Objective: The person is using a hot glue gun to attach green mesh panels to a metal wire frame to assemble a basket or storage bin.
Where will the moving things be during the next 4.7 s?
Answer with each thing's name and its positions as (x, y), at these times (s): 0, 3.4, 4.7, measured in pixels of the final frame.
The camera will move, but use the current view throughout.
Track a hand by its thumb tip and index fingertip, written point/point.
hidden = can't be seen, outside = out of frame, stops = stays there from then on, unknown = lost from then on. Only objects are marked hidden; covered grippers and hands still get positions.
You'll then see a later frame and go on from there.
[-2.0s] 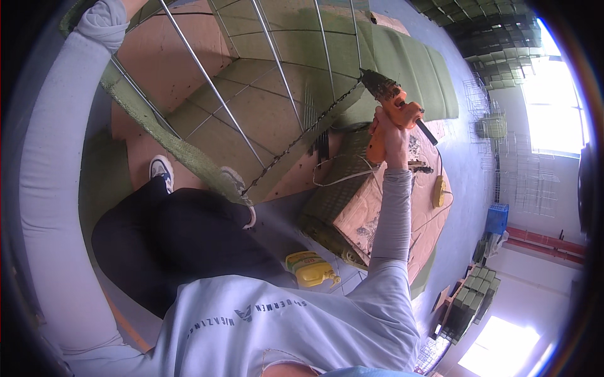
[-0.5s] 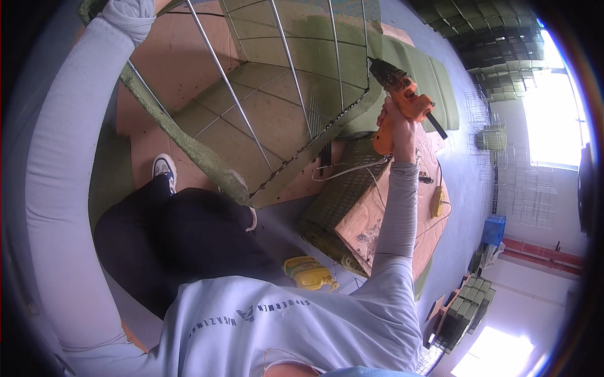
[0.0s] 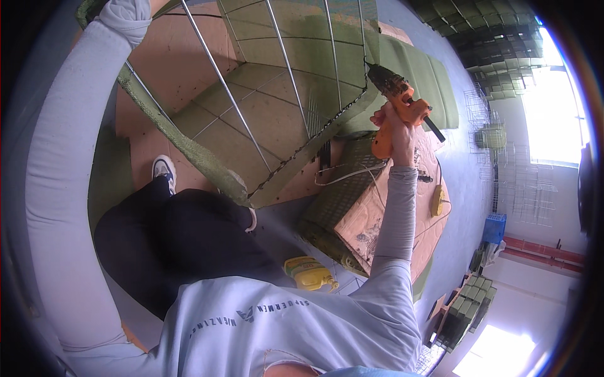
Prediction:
orange hot glue gun: (401, 100) (396, 127) (405, 201)
wire basket with green mesh: (247, 94) (244, 92) (220, 34)
right hand: (387, 104)/(383, 104) (380, 134)/(383, 130) (412, 203)/(406, 209)

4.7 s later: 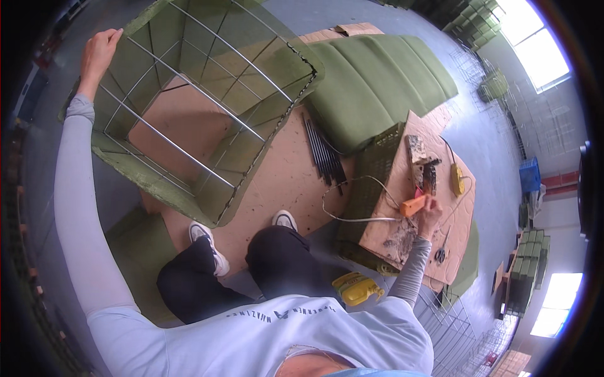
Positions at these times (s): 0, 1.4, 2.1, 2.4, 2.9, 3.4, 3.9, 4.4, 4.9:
wire basket with green mesh: (203, 108) (200, 107) (214, 100) (211, 100) (202, 121) (196, 107) (202, 105) (199, 102) (189, 112)
left hand: (120, 29)/(115, 35) (71, 60)/(82, 48) (123, 151)/(139, 133) (136, 169)/(141, 152) (168, 176)/(163, 168) (176, 157)/(178, 139) (182, 130)/(182, 120) (208, 133)/(206, 121) (147, 155)/(140, 145)
right hand: (430, 194)/(427, 200) (437, 263)/(433, 258) (381, 274)/(372, 279) (376, 282)/(373, 281) (385, 225)/(386, 218) (206, 152)/(190, 133) (196, 127)/(193, 121) (243, 121)/(236, 105) (220, 120)/(204, 106)

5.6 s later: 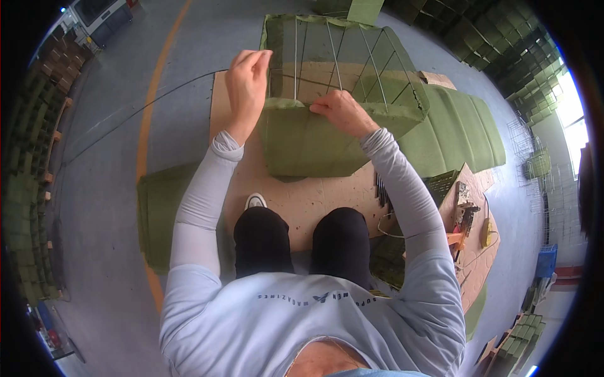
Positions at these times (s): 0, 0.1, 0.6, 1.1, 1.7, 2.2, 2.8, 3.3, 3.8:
left hand: (268, 60)/(268, 55) (279, 91)/(279, 82) (313, 132)/(313, 130) (273, 135)/(278, 127) (269, 100)/(270, 93) (265, 121)/(287, 111) (260, 103)/(272, 86) (257, 80)/(279, 71) (262, 87)/(276, 78)
right hand: (318, 107)/(317, 107) (314, 109)/(313, 103) (334, 126)/(331, 123) (301, 140)/(294, 124) (294, 133)/(302, 130) (279, 134)/(297, 135) (268, 116)/(287, 116) (280, 107)/(293, 109) (270, 87)/(278, 94)

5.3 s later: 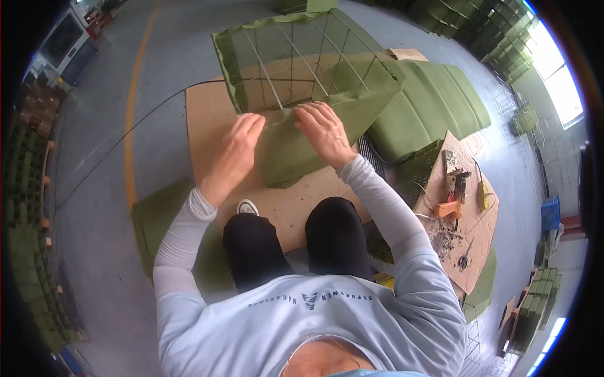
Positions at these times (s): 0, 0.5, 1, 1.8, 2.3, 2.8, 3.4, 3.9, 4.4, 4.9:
wire basket with green mesh: (304, 94) (287, 103) (285, 104) (290, 105) (276, 110) (260, 123) (255, 117) (255, 117) (257, 122) (256, 124)
left hand: (251, 139)/(264, 120) (232, 129)/(230, 121) (284, 132)/(287, 121) (315, 133)/(319, 120) (276, 136)/(274, 131) (302, 173)/(310, 159) (327, 175)/(323, 161) (331, 168)/(321, 166) (323, 173)/(320, 157) (296, 163)/(300, 151)
right hand: (298, 125)/(301, 113) (287, 127)/(287, 114) (310, 127)/(319, 126) (352, 121)/(354, 113) (343, 134)/(336, 120) (332, 165)/(327, 150) (344, 142)/(330, 119) (341, 134)/(321, 106) (319, 145)/(321, 136) (307, 159)/(321, 157)

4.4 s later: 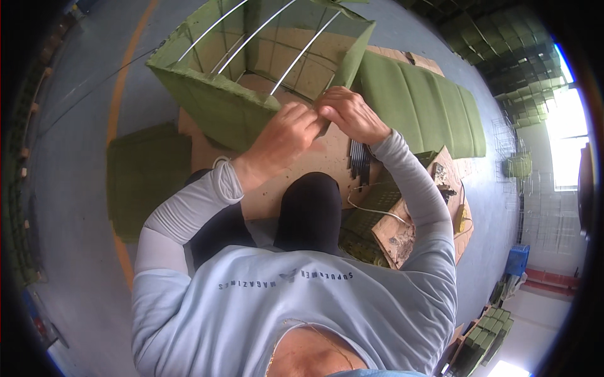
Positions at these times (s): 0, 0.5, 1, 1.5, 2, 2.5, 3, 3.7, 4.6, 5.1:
wire basket with green mesh: (260, 74) (257, 76) (253, 74) (248, 73) (249, 73) (248, 74) (247, 74) (249, 80) (259, 71) (264, 54)
left hand: (313, 145)/(315, 127) (288, 127)/(296, 116) (268, 118)/(274, 102) (267, 114)/(275, 104) (183, 78)/(187, 84) outside (225, 103)/(225, 85) (251, 93)/(254, 88) (176, 63)/(159, 63) (181, 27)/(181, 23)
right hand: (319, 115)/(322, 107) (301, 125)/(316, 128) (289, 123)/(305, 127) (287, 119)/(287, 115) (278, 101)/(298, 118) (275, 101)/(297, 122) (269, 115)/(273, 94) (263, 99)/(266, 95) (376, 32)/(380, 31) (381, 37)/(376, 45)

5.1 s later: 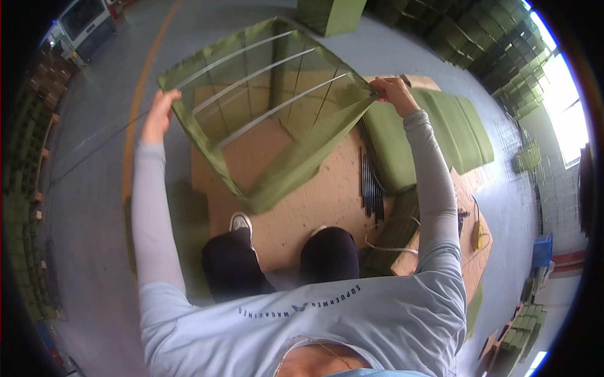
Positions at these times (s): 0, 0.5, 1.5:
orange hot glue gun: (462, 221) (462, 221) (444, 245)
wire basket with green mesh: (264, 113) (279, 112) (303, 141)
left hand: (180, 92)/(180, 87) (190, 72)/(188, 77) (226, 80)/(210, 67)
right hand: (374, 75)/(370, 84) (360, 80)/(360, 82) (441, 244)/(436, 247)

